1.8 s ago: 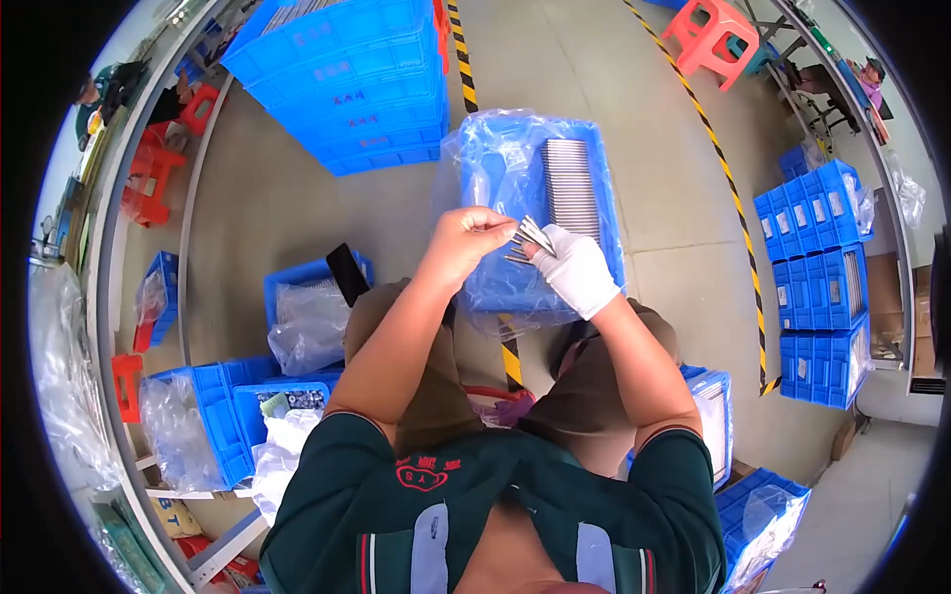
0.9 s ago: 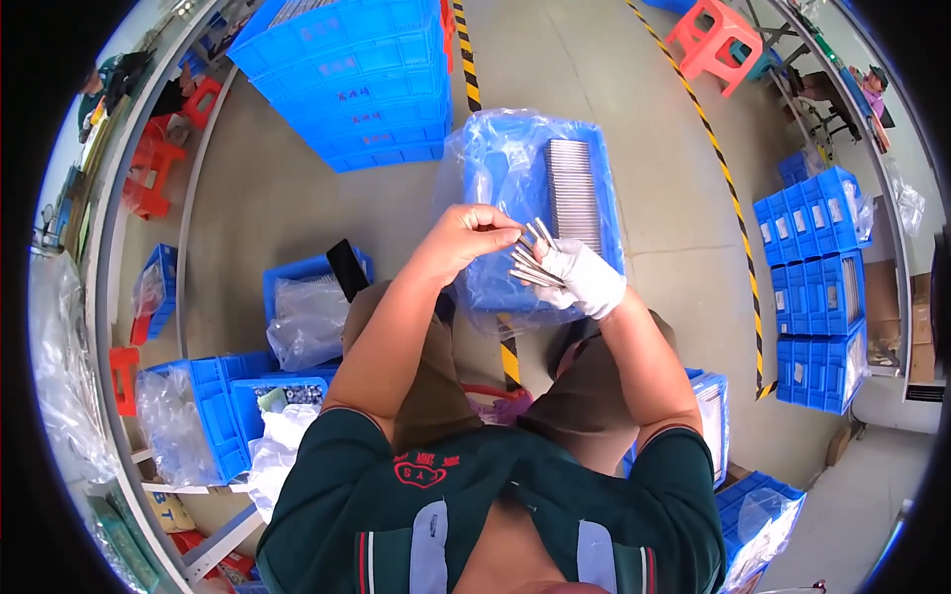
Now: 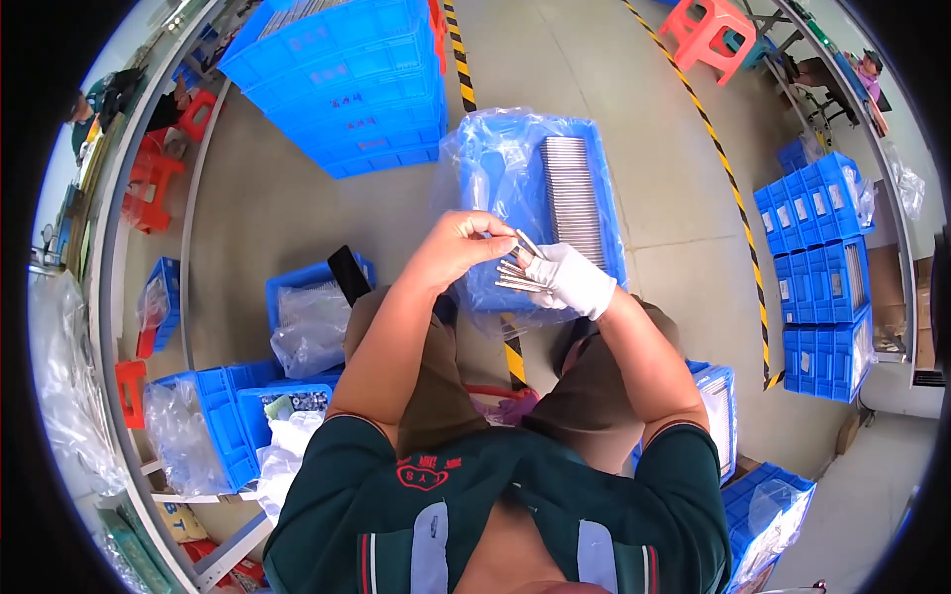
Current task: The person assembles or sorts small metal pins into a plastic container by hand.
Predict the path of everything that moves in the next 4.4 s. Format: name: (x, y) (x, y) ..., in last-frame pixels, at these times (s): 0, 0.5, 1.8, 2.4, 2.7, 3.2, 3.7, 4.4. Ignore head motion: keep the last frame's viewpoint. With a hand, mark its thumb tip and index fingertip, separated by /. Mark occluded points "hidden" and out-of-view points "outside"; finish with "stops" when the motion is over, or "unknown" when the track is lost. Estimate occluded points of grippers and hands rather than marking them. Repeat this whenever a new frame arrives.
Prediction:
bunch of metal pins: (525, 267) (522, 274) (531, 232) (520, 269) (523, 236) (547, 221) stops
left hand: (509, 242)/(512, 238) (508, 236)/(513, 235) (518, 206)/(534, 204) (535, 215)/(529, 219) (474, 179)/(480, 192) (492, 194)/(502, 214) (502, 207)/(512, 221) (507, 221)/(519, 221)
right hand: (520, 254)/(522, 281) (515, 262)/(521, 286) (554, 182)/(534, 209) (508, 261)/(497, 276) (524, 232)/(510, 256) (550, 219)/(541, 234) (544, 223)/(548, 233) (539, 226)/(548, 222)

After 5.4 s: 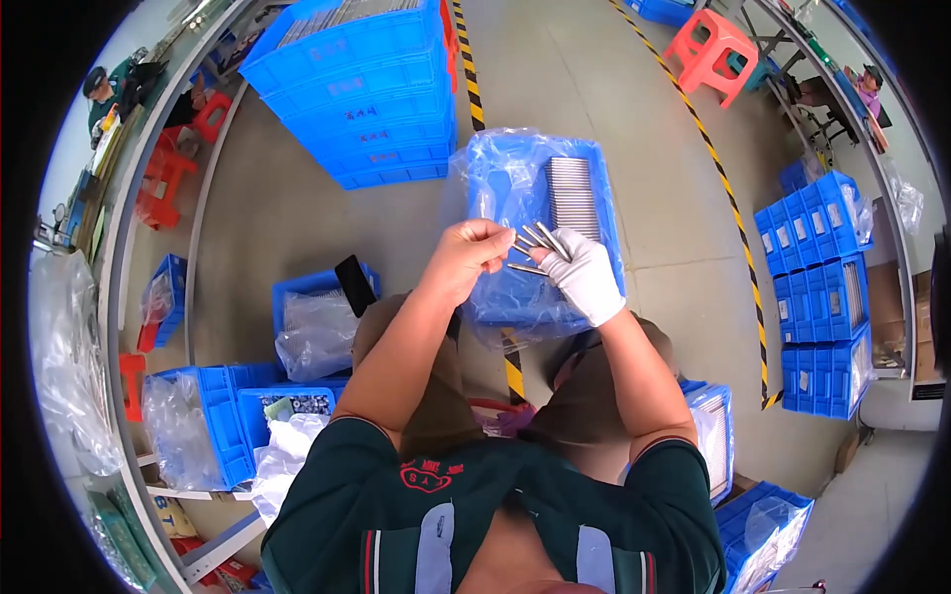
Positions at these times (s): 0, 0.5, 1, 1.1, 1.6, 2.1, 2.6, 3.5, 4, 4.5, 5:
bunch of metal pins: (541, 249) (541, 251) (536, 253) (537, 253) (534, 261) (529, 268) (530, 267) (522, 272) (519, 277) (516, 281) (515, 290)
left hand: (509, 232)/(507, 242) (513, 241)/(513, 246) (516, 239)/(514, 244) (515, 239)/(515, 244) (510, 241)/(509, 242) (508, 239)/(508, 240) (511, 244)/(512, 245) (507, 239)/(508, 241) (499, 231)/(502, 234) (507, 243)/(509, 246) (523, 233)/(529, 243)
right hand: (536, 251)/(551, 258) (536, 250)/(551, 258) (531, 254)/(548, 260) (531, 253)/(546, 259) (532, 253)/(533, 273) (527, 255)/(526, 279) (527, 257)/(531, 277) (517, 264)/(525, 285) (515, 271)/(517, 289) (511, 273)/(517, 294) (498, 307)/(505, 304)

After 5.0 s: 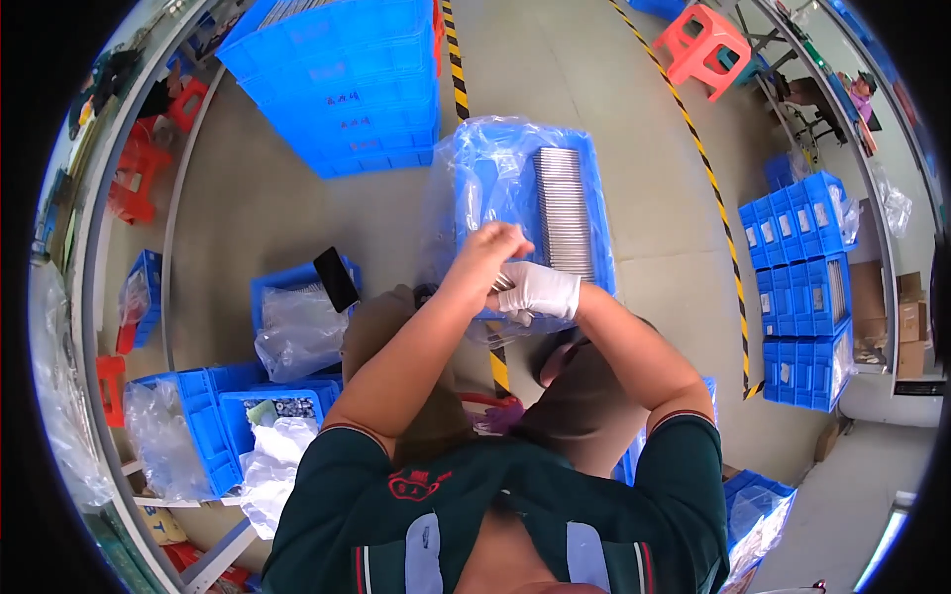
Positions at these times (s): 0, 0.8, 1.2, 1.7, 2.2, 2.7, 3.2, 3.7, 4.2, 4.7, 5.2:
bunch of metal pins: (507, 288) (558, 172) (562, 169) (562, 163) (558, 163) hidden hidden hidden hidden hidden hidden
left hand: (516, 229)/(522, 240) (478, 221)/(490, 232) (476, 217)/(490, 232) (479, 219)/(491, 231) (478, 222)/(491, 233) (475, 222)/(486, 233) (471, 225)/(483, 235) (480, 210)/(488, 219) (492, 204)/(494, 216) (442, 207)/(444, 217) (421, 217)/(423, 227)
right hand: (490, 306)/(496, 303) (567, 173)/(565, 172) (568, 179)/(567, 178) (569, 171)/(571, 171) (566, 173)/(563, 169) (528, 189)/(536, 168) (528, 207)/(542, 171) (646, 219)/(653, 212) (664, 498)/(665, 497) (655, 499)/(654, 498) (640, 471)/(636, 471)

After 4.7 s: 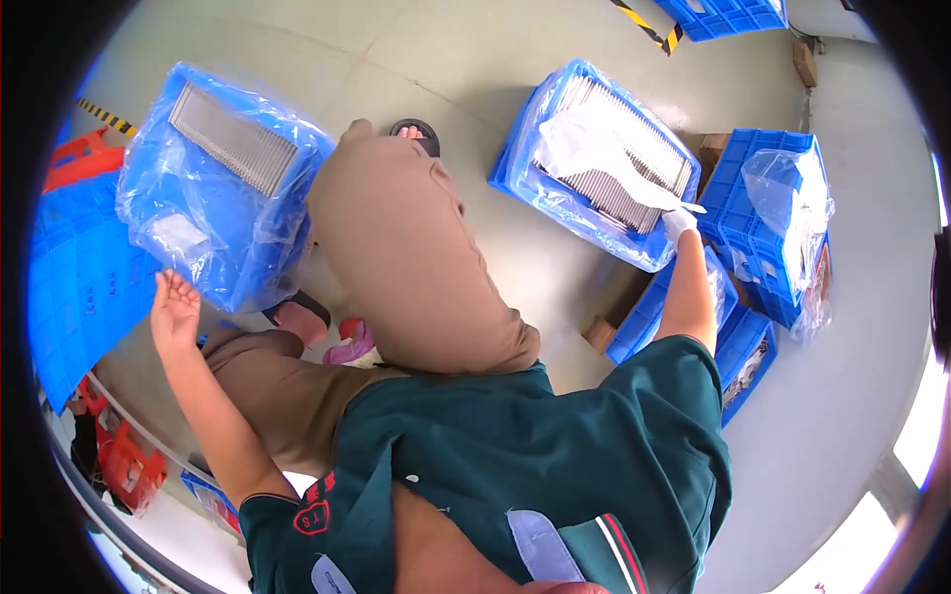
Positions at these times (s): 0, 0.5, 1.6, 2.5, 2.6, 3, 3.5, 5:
bunch of metal pins: hidden hidden (605, 185) (296, 376) (293, 358) (281, 337) (214, 307) (151, 270)
left hand: (159, 273)/(169, 272) (162, 296)/(172, 295) (161, 281)/(173, 278) (194, 316)/(199, 313) (193, 302)/(198, 300) (177, 320)/(189, 307) (194, 297)/(200, 297) (123, 293)/(134, 286)
right hand: (658, 221)/(656, 218) (617, 202)/(614, 204) (594, 165)/(593, 174) (239, 328)/(252, 345) (233, 309)/(242, 332) (220, 290)/(240, 315) (194, 356)/(193, 343) (151, 271)/(166, 272)

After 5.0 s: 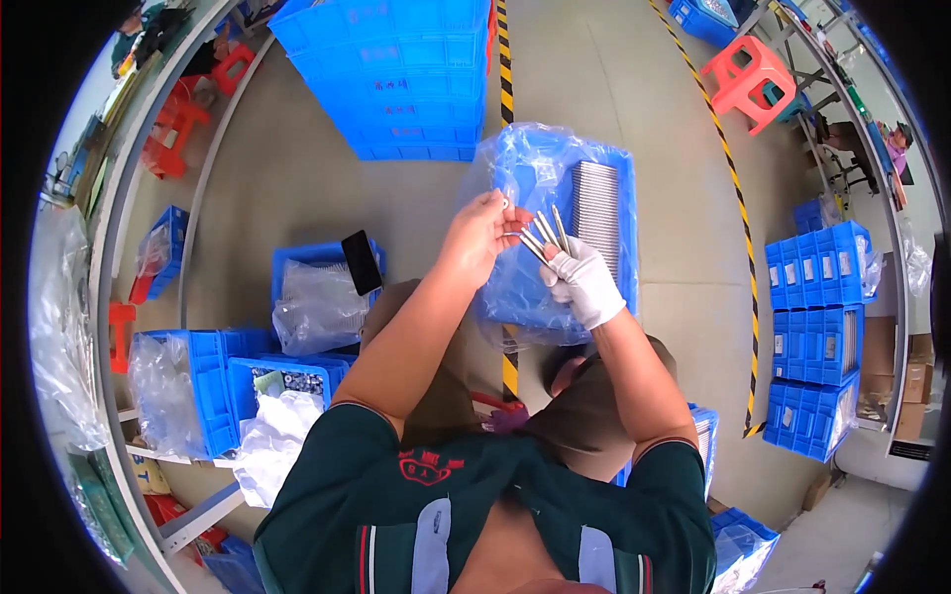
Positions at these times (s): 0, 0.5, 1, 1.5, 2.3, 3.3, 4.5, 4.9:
bunch of metal pins: (545, 239) (554, 231) (555, 231) (551, 239) (555, 242) (544, 249) (528, 271) (530, 264)
tiny metal gauge tool: (505, 202) (522, 225) (524, 224) (526, 223) hidden hidden hidden hidden
left hand: (500, 192)/(509, 207) (515, 215)/(522, 228) (528, 229)/(531, 234) (517, 222)/(521, 228) (521, 226)/(528, 233) (527, 233)/(525, 235) (517, 230)/(519, 231) (510, 215)/(514, 218)
right hand: (550, 243)/(547, 257) (554, 241)/(563, 250) (559, 241)/(570, 241) (556, 246)/(559, 255) (557, 253)/(566, 256) (547, 254)/(555, 263) (533, 273)/(539, 285) (540, 263)/(537, 276)

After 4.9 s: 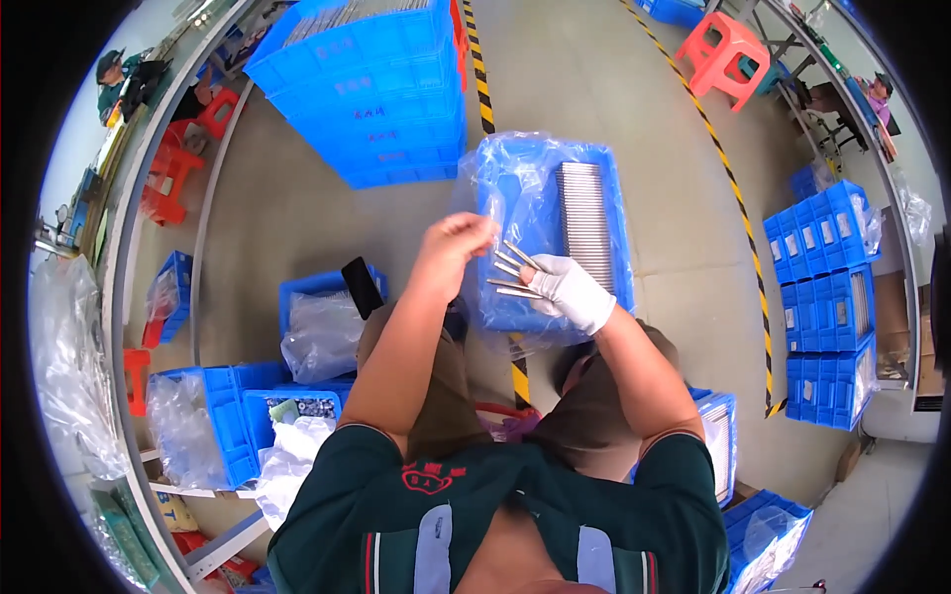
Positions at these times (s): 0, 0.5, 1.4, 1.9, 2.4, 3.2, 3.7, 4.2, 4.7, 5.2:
bunch of metal pins: (516, 272) (547, 218) (528, 283) (547, 242) (544, 241) (540, 249) (542, 251) (535, 252) (524, 268) (517, 276)
left hand: (491, 227)/(496, 229) (513, 220)/(526, 222) (534, 227)/(528, 231) (498, 215)/(505, 229) (510, 230)/(514, 240) (506, 229)/(514, 237) (499, 225)/(505, 227) (516, 242)/(518, 242) (507, 242)/(510, 244) (500, 231)/(505, 235)
right hand: (524, 269)/(524, 282) (521, 232)/(521, 226) (519, 272)/(510, 288) (546, 248)/(537, 257) (545, 252)/(556, 256) (540, 255)/(541, 270) (541, 256)/(542, 270) (531, 258)/(542, 262) (526, 271)/(531, 287) (518, 274)/(526, 292)

